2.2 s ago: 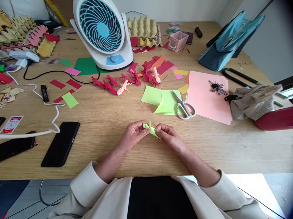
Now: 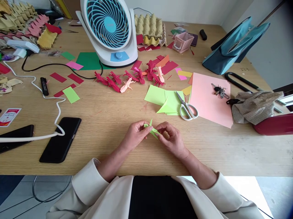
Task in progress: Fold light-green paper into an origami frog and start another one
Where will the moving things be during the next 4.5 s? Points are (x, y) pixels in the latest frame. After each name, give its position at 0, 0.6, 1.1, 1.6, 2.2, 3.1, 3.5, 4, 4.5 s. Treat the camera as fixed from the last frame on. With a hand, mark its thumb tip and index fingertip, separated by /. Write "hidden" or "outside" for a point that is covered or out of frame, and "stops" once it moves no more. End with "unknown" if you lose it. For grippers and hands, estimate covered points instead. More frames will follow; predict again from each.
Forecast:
right hand: (157, 133)/(157, 132) (157, 131)/(159, 133) (156, 131)/(160, 131) (154, 133)/(157, 134) (156, 130)/(159, 133) (156, 133)/(156, 135) (159, 133)/(159, 136) (161, 128)/(158, 125) (154, 134)/(156, 135)

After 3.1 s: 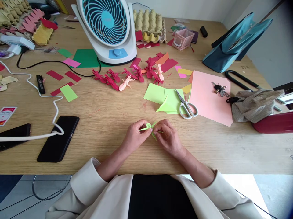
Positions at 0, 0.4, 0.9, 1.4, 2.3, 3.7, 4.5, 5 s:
left hand: (152, 129)/(149, 132) (150, 127)/(146, 130) (154, 128)/(151, 128) (155, 129)/(152, 130) (153, 127)/(150, 126) (154, 127)/(150, 128) (155, 128)/(151, 129) (155, 129)/(151, 131)
right hand: (156, 132)/(155, 134) (158, 132)/(158, 135) (161, 126)/(157, 124) (153, 132)/(155, 133) (155, 132)/(155, 133) (155, 129)/(157, 131) (153, 132)/(157, 133) (153, 132)/(155, 132)

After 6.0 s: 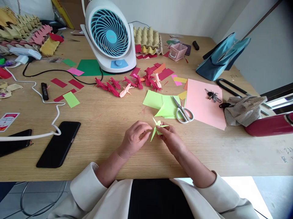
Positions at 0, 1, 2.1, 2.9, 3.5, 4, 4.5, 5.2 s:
left hand: (149, 131)/(152, 130) (149, 134)/(153, 135) (150, 134)/(152, 135) (151, 133)/(150, 132) (153, 132)/(150, 129) (153, 132)/(152, 128) (146, 128)/(149, 119) (152, 133)/(153, 131)
right hand: (157, 126)/(159, 130) (153, 129)/(155, 131) (155, 128)/(155, 132) (152, 130)/(154, 132) stops

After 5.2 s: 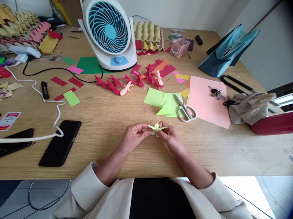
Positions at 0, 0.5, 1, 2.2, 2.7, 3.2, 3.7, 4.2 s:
light-green origami frog: (156, 128) (153, 129) (150, 127) (150, 133) (150, 133) (149, 131) (149, 134) (149, 134)

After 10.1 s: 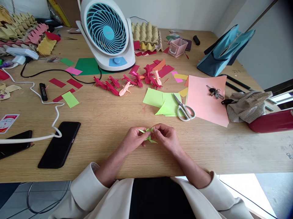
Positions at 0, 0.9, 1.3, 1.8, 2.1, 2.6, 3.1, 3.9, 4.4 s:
left hand: (154, 132)/(152, 138) (153, 130)/(151, 138) (152, 132)/(151, 134) (151, 132)/(151, 132) (149, 131)/(152, 130) (147, 132)/(152, 131) (145, 134)/(153, 130) (147, 134)/(155, 131) (149, 134)/(152, 133)

